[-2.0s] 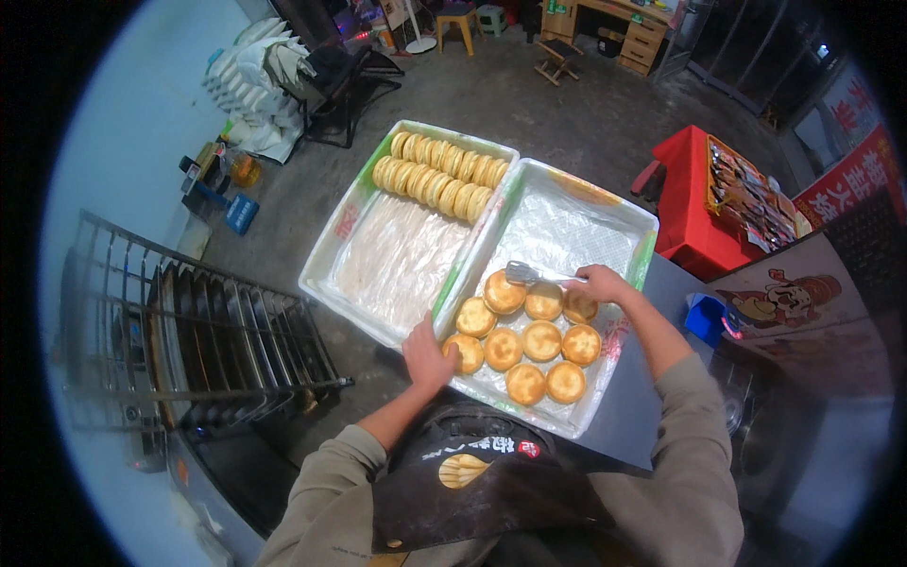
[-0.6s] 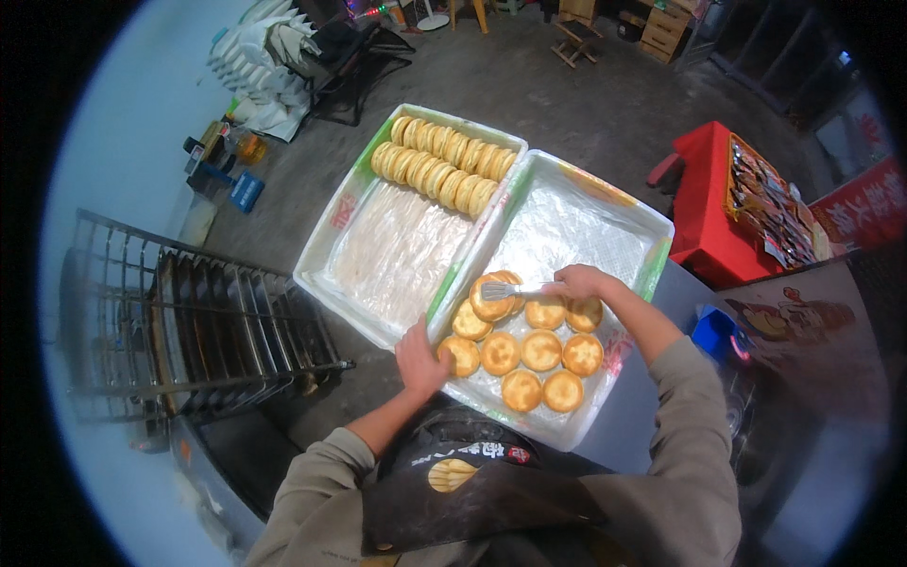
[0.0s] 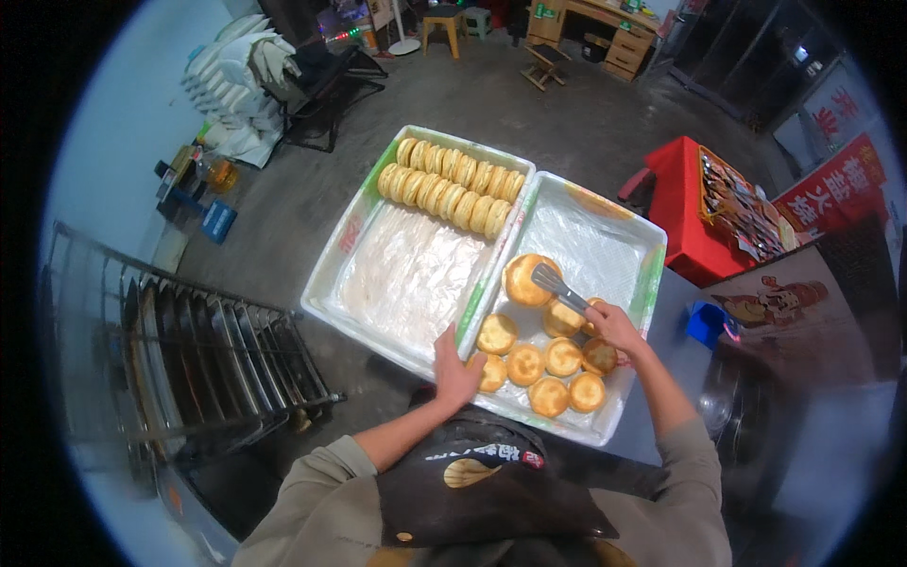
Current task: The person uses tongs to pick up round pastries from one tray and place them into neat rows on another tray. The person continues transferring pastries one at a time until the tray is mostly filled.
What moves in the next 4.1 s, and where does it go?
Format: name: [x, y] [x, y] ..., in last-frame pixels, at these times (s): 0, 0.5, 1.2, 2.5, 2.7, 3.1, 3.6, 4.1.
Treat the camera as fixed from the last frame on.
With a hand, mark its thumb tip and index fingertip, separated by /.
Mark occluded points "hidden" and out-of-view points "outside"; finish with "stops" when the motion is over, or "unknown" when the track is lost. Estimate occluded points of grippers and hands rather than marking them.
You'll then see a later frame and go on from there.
metal tongs: [563, 292] [474, 290] [537, 373] [567, 312] [567, 310] [601, 317] [583, 324] [592, 306]
round golden pastry: [530, 279] [445, 259] [469, 248] stops
round golden pastry: [543, 275] [460, 258] [483, 253] stops
round golden pastry: [564, 318] [564, 318] [564, 318] [586, 296] [585, 292] [623, 303] [620, 304] [625, 295]
left hand: [480, 355]/[450, 321] [445, 250]/[462, 247] [466, 253]/[483, 270] [442, 243]/[449, 256] [438, 246]/[446, 259] [432, 256]/[440, 269] [411, 264]/[424, 277] [398, 272]/[413, 285]
right hand: [582, 311]/[586, 321] [476, 313]/[508, 329] [546, 387]/[515, 396] [554, 317]/[537, 321] [553, 323]/[537, 325] [586, 325]/[571, 325] [567, 329]/[546, 332] [584, 296]/[560, 305]

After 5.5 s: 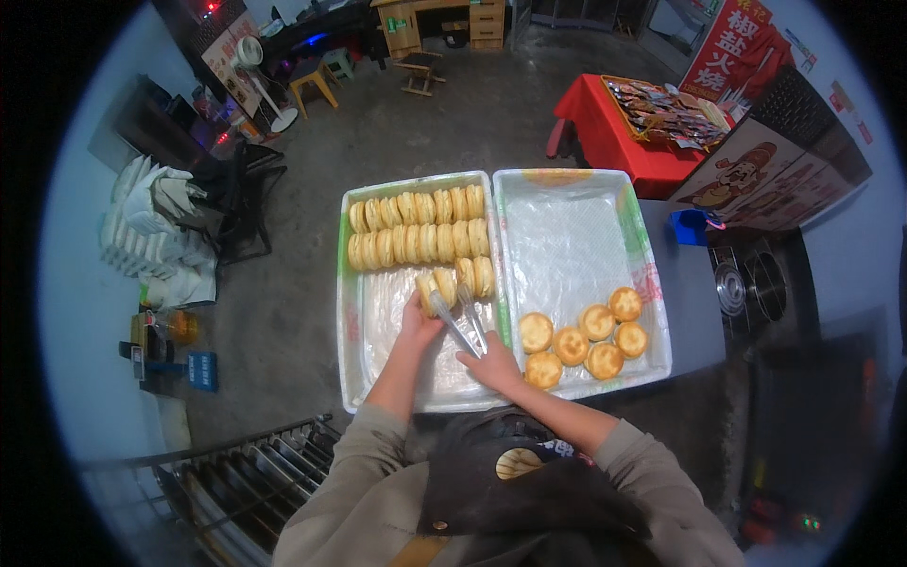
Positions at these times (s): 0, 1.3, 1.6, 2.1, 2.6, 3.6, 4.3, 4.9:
metal tongs: [461, 323] [574, 330] [591, 325] [594, 302] [557, 311] [578, 329] [568, 307] [567, 317]
round pale golden pastry: [534, 332] [534, 332] [534, 332] [534, 332] [534, 332] [574, 345] [559, 338] [560, 340]
left hand: [419, 286]/[438, 282] [413, 290]/[445, 303] [410, 299]/[440, 312] [409, 346]/[414, 345] [471, 469]/[454, 466] [505, 516]/[509, 516] [501, 519]/[506, 519] [548, 343]/[521, 333]
right hand: [458, 356]/[483, 343] [558, 362]/[559, 371] [582, 352]/[581, 366] [609, 320]/[618, 314] [574, 299]/[592, 296] [595, 313]/[609, 308] [581, 286]/[593, 282] [574, 298]/[582, 287]

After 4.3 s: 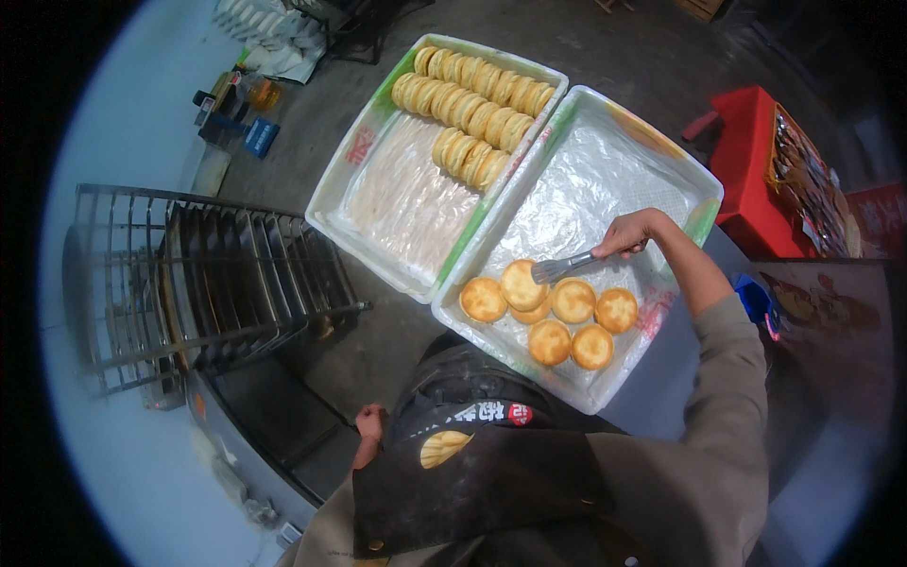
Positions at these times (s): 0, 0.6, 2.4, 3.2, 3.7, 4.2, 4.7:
metal tongs: [565, 265] [557, 274] [575, 269] [405, 201] [432, 192] [442, 228] [484, 272]
round pale golden pastry: [523, 283] [523, 286] [548, 263] [387, 170] [423, 143] [440, 138] [439, 136]
round golden pastry: [530, 308] [530, 308] [531, 258] [408, 162] [453, 148] [466, 152] [462, 150]
left hand: [377, 400]/[380, 404] [513, 281]/[499, 253] [490, 295]/[494, 265] [390, 177]/[401, 171] [442, 135]/[461, 145] [449, 134]/[460, 157] [428, 133]/[457, 162]
right hand: [590, 255]/[610, 263] [574, 261]/[596, 259] [604, 290]/[616, 289] [395, 228]/[417, 246] [413, 214]/[441, 232] [417, 261]/[435, 272] [451, 300]/[448, 312]

